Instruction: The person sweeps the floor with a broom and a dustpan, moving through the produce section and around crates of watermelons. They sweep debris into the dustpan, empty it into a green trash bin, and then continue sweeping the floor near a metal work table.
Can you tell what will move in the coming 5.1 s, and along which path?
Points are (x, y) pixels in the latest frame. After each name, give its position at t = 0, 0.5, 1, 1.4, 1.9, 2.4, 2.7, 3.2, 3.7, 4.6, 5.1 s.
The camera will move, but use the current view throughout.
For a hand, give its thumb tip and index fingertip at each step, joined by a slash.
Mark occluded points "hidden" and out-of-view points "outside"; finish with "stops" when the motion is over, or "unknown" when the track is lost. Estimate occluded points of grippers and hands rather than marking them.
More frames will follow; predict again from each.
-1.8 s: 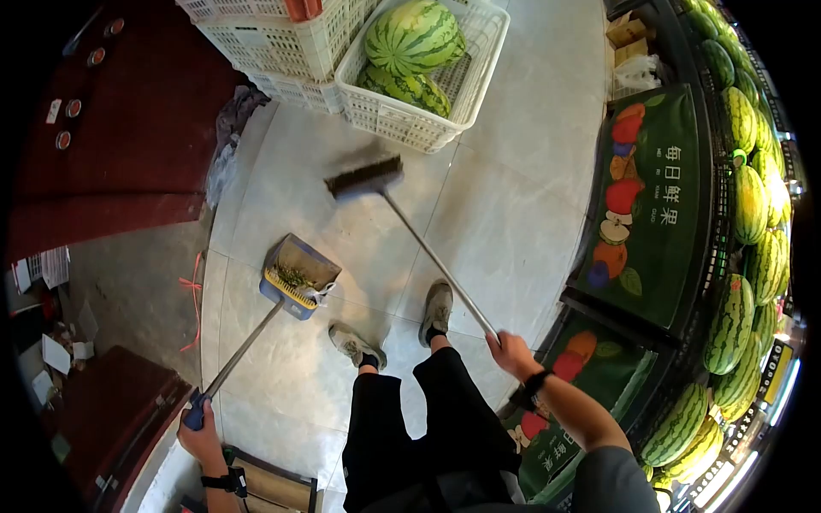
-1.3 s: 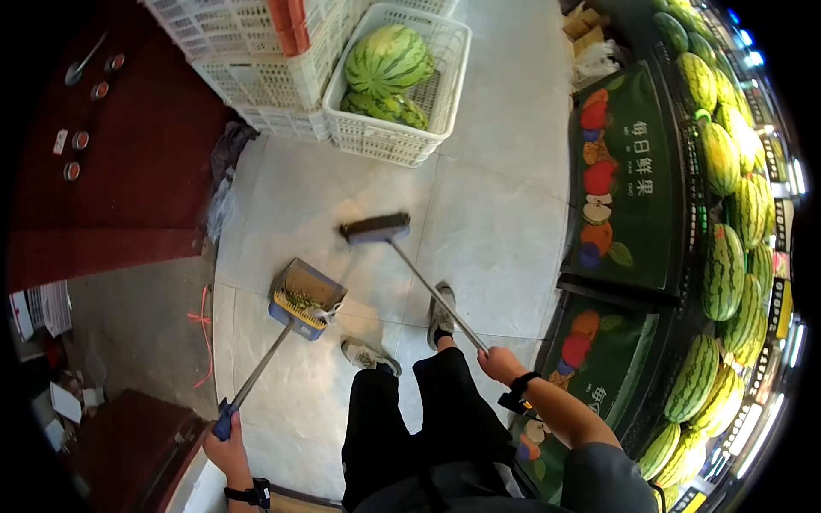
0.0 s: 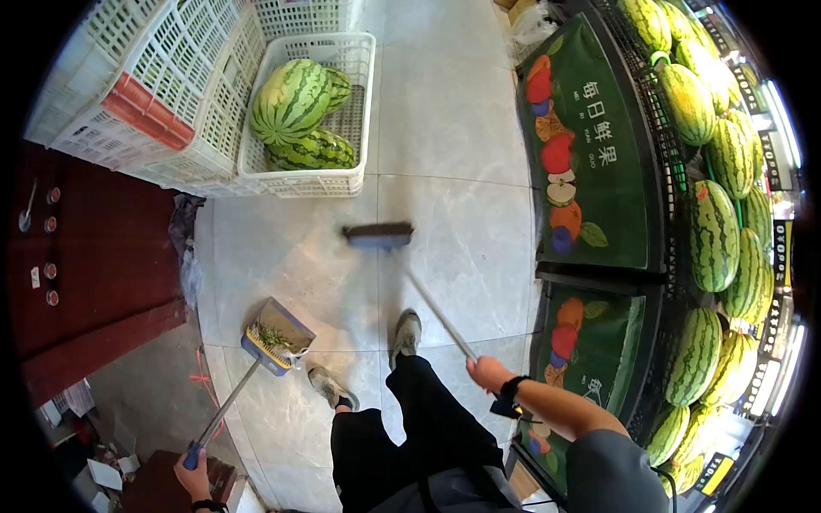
blue broom with metal handle: (430, 301) (439, 351) (478, 317) (390, 376) (490, 290) (381, 332) (325, 383) (437, 391) (375, 417) (369, 372) (334, 367)
blue long-handled dustpan with yellow comb: (276, 339) (262, 357) (275, 352) (282, 350) (280, 348) (259, 352) (238, 361) (226, 358) (223, 343) (184, 356) (158, 374)
left hand: (199, 453)/(186, 456) (200, 452)/(192, 454) (198, 448)/(193, 453) (198, 449)/(192, 453) (197, 449)/(189, 455) (197, 449)/(190, 456) (198, 454)/(190, 461) (172, 444)/(161, 446) (143, 408)/(132, 410) (138, 412)/(127, 414) (133, 408)/(123, 411)
right hand: (467, 361)/(479, 379) (465, 415)/(464, 433) (464, 338)/(457, 355) (419, 447)/(422, 464) (496, 343)/(498, 363) (412, 400)/(422, 418) (373, 449)/(384, 464) (450, 439)/(446, 455) (386, 465)/(384, 479) (430, 436)/(437, 447) (389, 413)/(413, 412)

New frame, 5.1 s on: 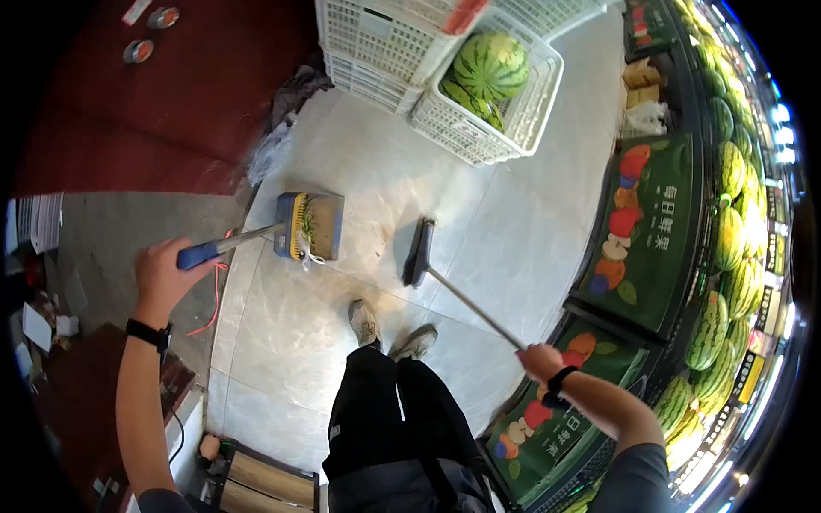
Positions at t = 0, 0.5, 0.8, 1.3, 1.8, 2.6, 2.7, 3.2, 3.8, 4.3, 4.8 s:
blue broom with metal handle: (467, 303) (389, 303) (367, 290) (392, 284) (414, 282) (422, 193) (413, 212) (362, 354) (357, 336) (405, 396) (548, 364)
blue long-handled dustpan with yellow comb: (307, 227) (243, 247) (220, 265) (223, 273) (250, 278) (313, 368) (311, 375) (289, 449) (284, 472) (306, 471) (386, 443)
left hand: (211, 260)/(184, 260) (203, 263)/(181, 259) (199, 272)/(178, 267) (200, 273)/(181, 262) (215, 348)/(195, 348) (305, 472)/(301, 487) (301, 473)/(298, 488) (306, 483)/(306, 494) (309, 483)/(308, 491) (315, 486)/(311, 492) (369, 494)/(363, 492)
right hand: (516, 357)/(530, 361) (431, 367)/(448, 368) (440, 350)/(460, 352) (446, 335)/(461, 333) (492, 321)/(510, 318) (464, 187)/(457, 178) (462, 208)/(440, 193) (407, 343)/(390, 332) (410, 329)/(397, 314) (486, 391)/(479, 378) (565, 396)/(566, 392)

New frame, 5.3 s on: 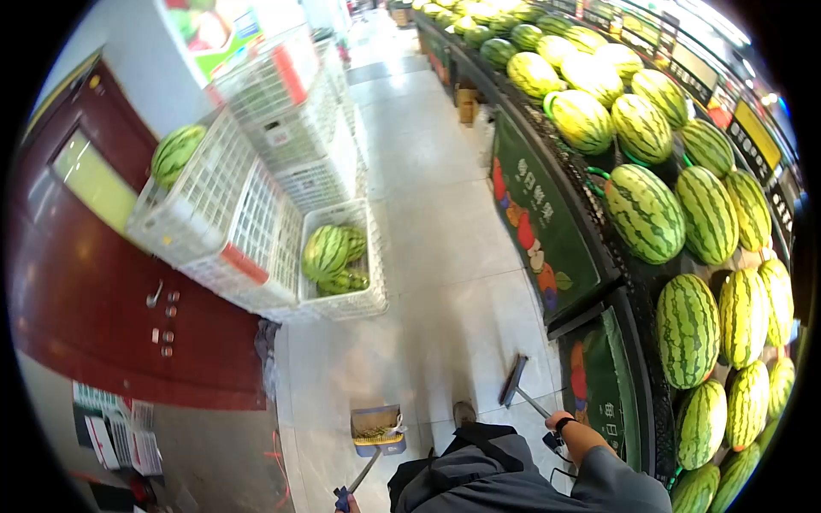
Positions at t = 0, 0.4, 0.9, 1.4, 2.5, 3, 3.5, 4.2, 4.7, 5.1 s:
blue broom with metal handle: (534, 404) (544, 404) (527, 354) (521, 276) (470, 174) (452, 150) (453, 152) (429, 139) (446, 143) (423, 123)
blue long-handled dustpan with yellow comb: (377, 431) (429, 336) (431, 232) (429, 180) (400, 139) (406, 127) (403, 127) (407, 129) (389, 122) (377, 116)
left hand: (350, 497)/(344, 493) (368, 406)/(364, 413) (363, 280)/(361, 295) (377, 200)/(372, 210) (358, 152)/(352, 158) (363, 129)/(361, 133) (363, 129)/(363, 133) (362, 123)/(362, 129) (357, 127)/(355, 132) (353, 121)/(352, 126)
right hand: (549, 423)/(554, 425) (551, 434)/(554, 439) (537, 373)/(541, 378) (524, 292)/(525, 298) (481, 182)/(489, 187) (459, 157)/(463, 162) (469, 158)/(475, 163) (439, 147)/(443, 151) (458, 146)/(464, 148) (434, 125)/(440, 127)

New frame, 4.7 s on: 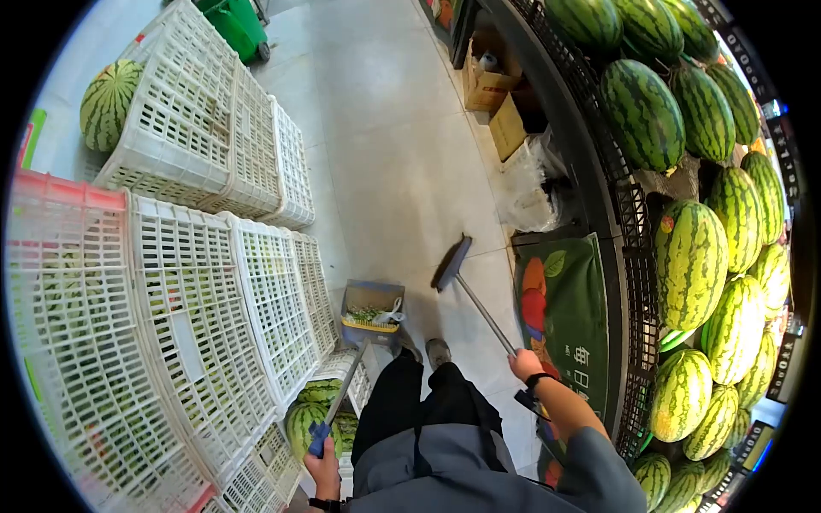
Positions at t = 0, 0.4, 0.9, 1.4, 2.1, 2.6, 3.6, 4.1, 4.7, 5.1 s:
blue broom with metal handle: (482, 310) (437, 252) (492, 164) (427, 170) (337, 101) (345, 153) (394, 231) (351, 242) (402, 214) (416, 192)
blue long-handled dustpan with yellow comb: (372, 313) (337, 290) (337, 256) (346, 257) (337, 288) (330, 294) (325, 326) (323, 332) (318, 322) (314, 316)
left hand: (328, 439)/(326, 433) (304, 398)/(306, 406) (304, 370)/(305, 381) (346, 372)/(348, 383) (370, 392)/(378, 408) (365, 389)/(374, 406) (370, 390)/(379, 407) (372, 396)/(383, 414) (355, 401)/(359, 423) (340, 397)/(343, 418)
right hand: (509, 357)/(517, 359) (469, 295)/(480, 297) (525, 181)/(529, 186) (461, 167)/(465, 171) (363, 98)/(366, 99) (377, 134)/(365, 131) (445, 227)/(460, 222) (398, 228)/(412, 219) (455, 202)/(476, 203) (442, 192)/(460, 199)

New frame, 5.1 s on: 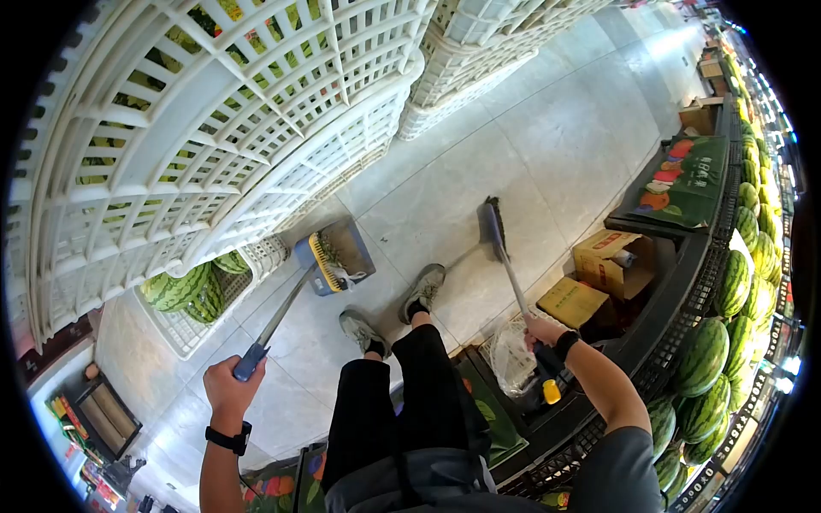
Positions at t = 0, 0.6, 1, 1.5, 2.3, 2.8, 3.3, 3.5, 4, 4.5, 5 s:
blue broom with metal handle: (514, 282) (398, 303) (450, 285) (458, 314) (555, 341) (619, 209) (635, 221) (632, 225) (650, 188) (659, 215) (652, 174)
blue long-handled dustpan with yellow comb: (333, 258) (326, 255) (332, 257) (380, 259) (594, 217) (610, 128) (585, 119) (588, 122) (594, 134) (585, 127) (593, 108)
left hand: (262, 360)/(242, 380) (260, 364)/(244, 379) (261, 362)/(244, 378) (265, 367)/(247, 381) (543, 237)/(515, 235) (579, 95)/(562, 93) (582, 76)/(565, 69) (603, 83)/(589, 77) (623, 94)/(617, 96) (605, 97)/(592, 92) (605, 113)/(592, 112)
right hand: (526, 312)/(525, 334) (460, 337)/(472, 360) (476, 322)/(482, 351) (487, 357)/(482, 382) (540, 352)/(542, 365) (610, 232)/(614, 232) (641, 259)/(644, 263) (635, 254)/(637, 256) (653, 215)/(654, 217) (664, 234)/(663, 237) (661, 197)/(660, 208)

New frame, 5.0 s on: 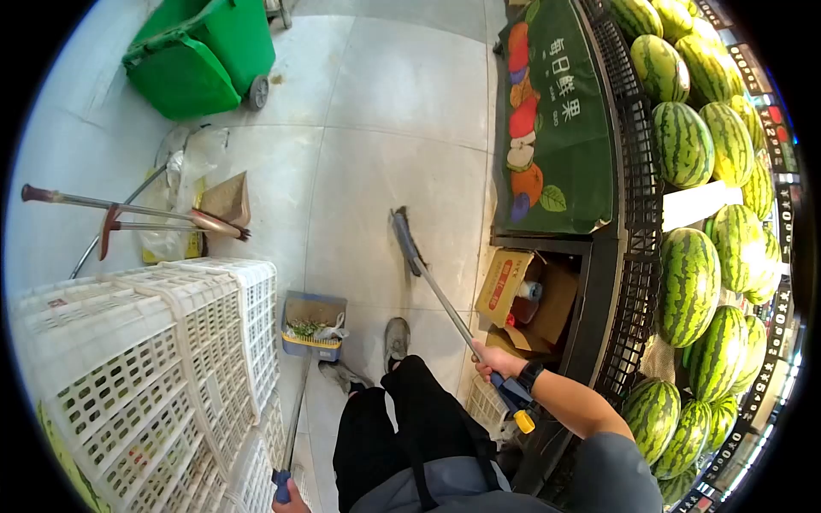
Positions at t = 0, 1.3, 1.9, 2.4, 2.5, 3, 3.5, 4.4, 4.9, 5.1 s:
blue broom with metal handle: (446, 305) (465, 218) (511, 205) (459, 237) (442, 238) (451, 160) (442, 249) (308, 226) (287, 233) (281, 240)
blue long-handled dustpan with yellow comb: (313, 327) (306, 302) (306, 318) (303, 316) (301, 318) (288, 321) (276, 335) stops
left hand: (288, 480)/(285, 480) (283, 451)/(279, 452) (274, 471)/(272, 476) (274, 468)/(272, 469) (274, 468)/(273, 470) (271, 464)/(274, 470) (270, 463)/(275, 473) (271, 465)/(277, 479) stops
right hand: (472, 340)/(475, 362) (510, 264)/(512, 284) (508, 211)/(502, 227) (484, 273)/(490, 289) (477, 273)/(483, 291) (469, 188)/(477, 208) (490, 292)/(505, 297) (365, 250)/(377, 250) (345, 252)/(363, 250) (336, 260)/(351, 258)

